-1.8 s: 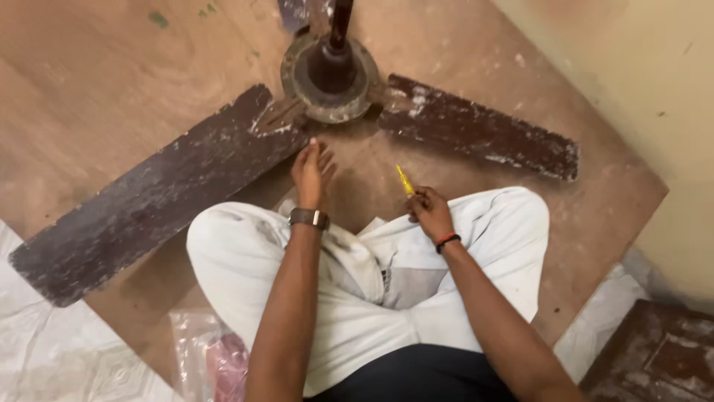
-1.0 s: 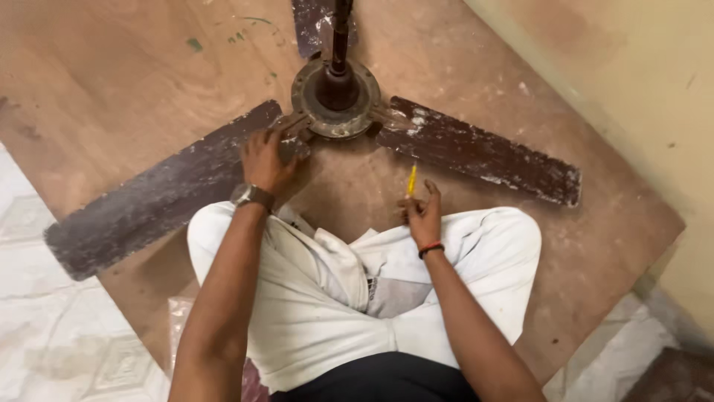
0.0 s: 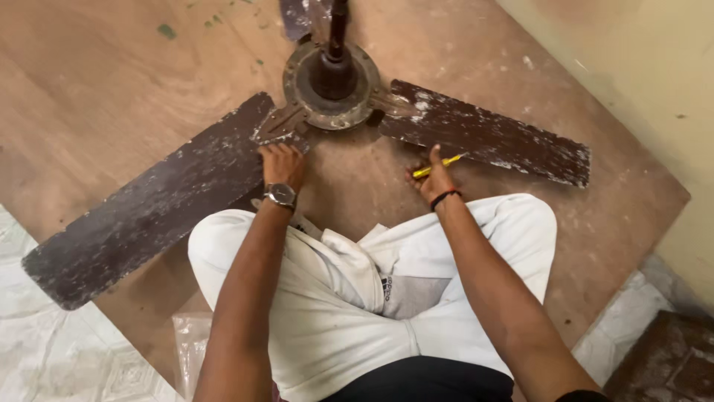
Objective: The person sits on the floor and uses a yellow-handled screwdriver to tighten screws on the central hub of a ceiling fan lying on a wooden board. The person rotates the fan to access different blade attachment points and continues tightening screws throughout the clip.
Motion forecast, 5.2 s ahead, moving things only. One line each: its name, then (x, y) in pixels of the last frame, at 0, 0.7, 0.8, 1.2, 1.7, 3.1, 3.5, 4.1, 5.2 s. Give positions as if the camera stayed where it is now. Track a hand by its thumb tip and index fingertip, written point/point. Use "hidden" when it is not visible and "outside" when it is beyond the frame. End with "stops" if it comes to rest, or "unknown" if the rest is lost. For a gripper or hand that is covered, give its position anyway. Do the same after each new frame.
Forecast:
brown three-blade ceiling fan: (331, 87) (331, 89) (329, 88) (328, 90) (332, 94) (330, 99) (316, 100) stops
yellow-handled screwdriver: (436, 166) (440, 158) (439, 158) (440, 157) (444, 167) (450, 164) (405, 160) (403, 123) (379, 93)
left hand: (291, 158)/(285, 149) (302, 163)/(291, 162) (301, 164)/(290, 163) (301, 165)/(292, 169) (307, 169)/(293, 172) (316, 179)/(308, 179) (317, 148)/(272, 115) (324, 149)/(270, 110) (323, 146)/(274, 110)
right hand: (437, 144)/(422, 156) (436, 137)/(425, 146) (436, 137)/(425, 146) (434, 138)/(425, 148) (436, 147)/(427, 156) (442, 144)/(435, 147) (395, 174)/(395, 174) (406, 126)/(411, 113) (378, 93)/(386, 82)

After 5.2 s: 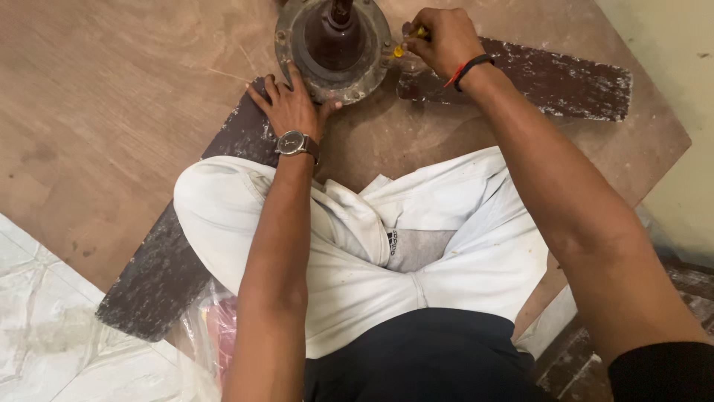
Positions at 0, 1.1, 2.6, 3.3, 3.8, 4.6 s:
yellow-handled screwdriver: (408, 42) (396, 53) (395, 56) stops
right hand: (408, 43)/(417, 30) (399, 46)/(404, 37) (396, 41)/(409, 30) (385, 47)/(400, 36) (398, 55)/(400, 39) (386, 56)/(394, 29)

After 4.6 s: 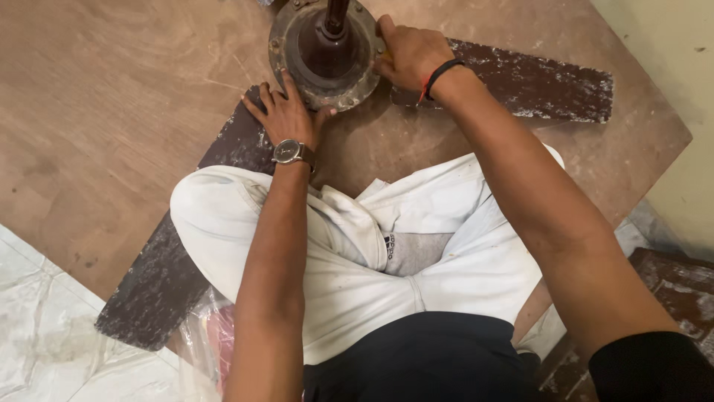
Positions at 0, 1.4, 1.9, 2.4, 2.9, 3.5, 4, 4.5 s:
right hand: (380, 59)/(388, 32) (389, 63)/(391, 29) (393, 51)/(394, 24) (396, 39)/(407, 25) (391, 53)/(393, 36) (388, 56)/(387, 25) (396, 53)/(393, 19) (398, 44)/(401, 18)

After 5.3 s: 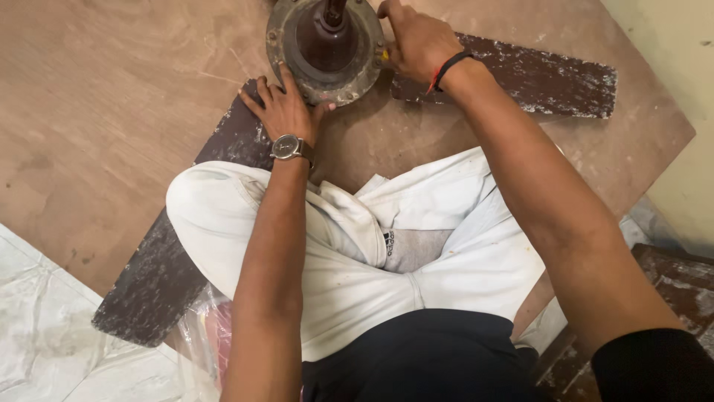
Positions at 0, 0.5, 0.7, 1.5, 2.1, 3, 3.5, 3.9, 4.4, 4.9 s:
right hand: (391, 44)/(389, 9) (399, 31)/(400, 7) (396, 52)/(385, 13) (394, 52)/(380, 7) (393, 52)/(382, 9) (385, 41)/(389, 10) (392, 52)/(385, 17) (399, 43)/(395, 12) (394, 42)/(399, 20) (391, 56)/(378, 21)

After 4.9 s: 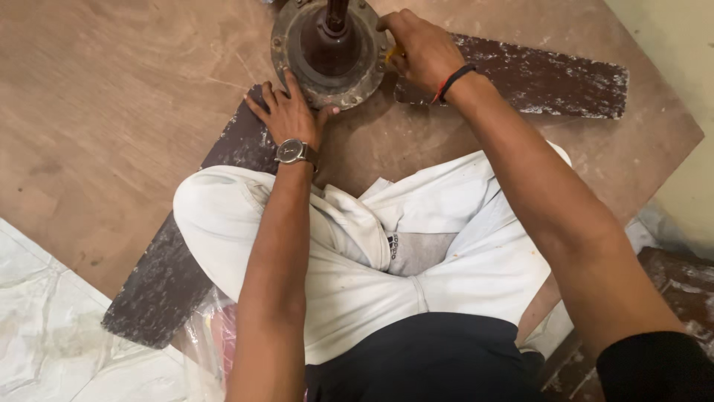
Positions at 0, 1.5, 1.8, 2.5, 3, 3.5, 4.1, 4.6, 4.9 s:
yellow-handled screwdriver: (394, 53) (393, 61) (414, 92) (393, 157) (393, 157) (393, 157) (391, 158) (418, 66) (409, 33)
small metal screw: hidden hidden (384, 68) (383, 67) (380, 72) (387, 88) (385, 138) stops
right hand: (394, 59)/(381, 24) (391, 63)/(394, 42) (415, 96)/(418, 81) (382, 69)/(395, 66) (381, 73)/(390, 58) (390, 90)/(389, 82) (399, 164)/(401, 146) (424, 70)/(432, 62) (411, 33)/(416, 24)

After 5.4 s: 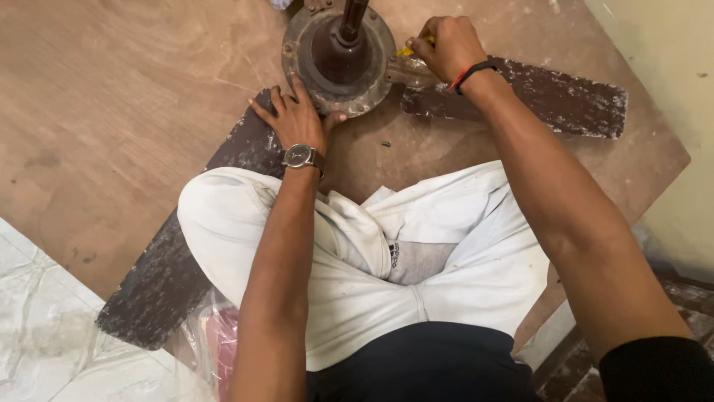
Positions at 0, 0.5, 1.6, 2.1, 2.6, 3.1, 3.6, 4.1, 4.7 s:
yellow-handled screwdriver: (415, 47) (413, 45) (409, 51) (406, 54) (407, 59) (407, 54) (405, 54) (416, 48) (421, 30)
left hand: (345, 117)/(289, 72) (345, 117)/(289, 73) (347, 121)/(284, 79) (348, 120)/(287, 76) (348, 120)/(287, 75) (343, 123)/(297, 77) (395, 11)/(366, 1) (382, 4)/(372, 14) (384, 7)/(370, 5)
right hand: (409, 41)/(424, 39) (405, 39)/(426, 42) (414, 49)/(411, 40) (406, 46)/(409, 31) (414, 56)/(414, 51) (405, 42)/(421, 40) (403, 43)/(413, 40) (416, 50)/(415, 40) (413, 35)/(418, 10)

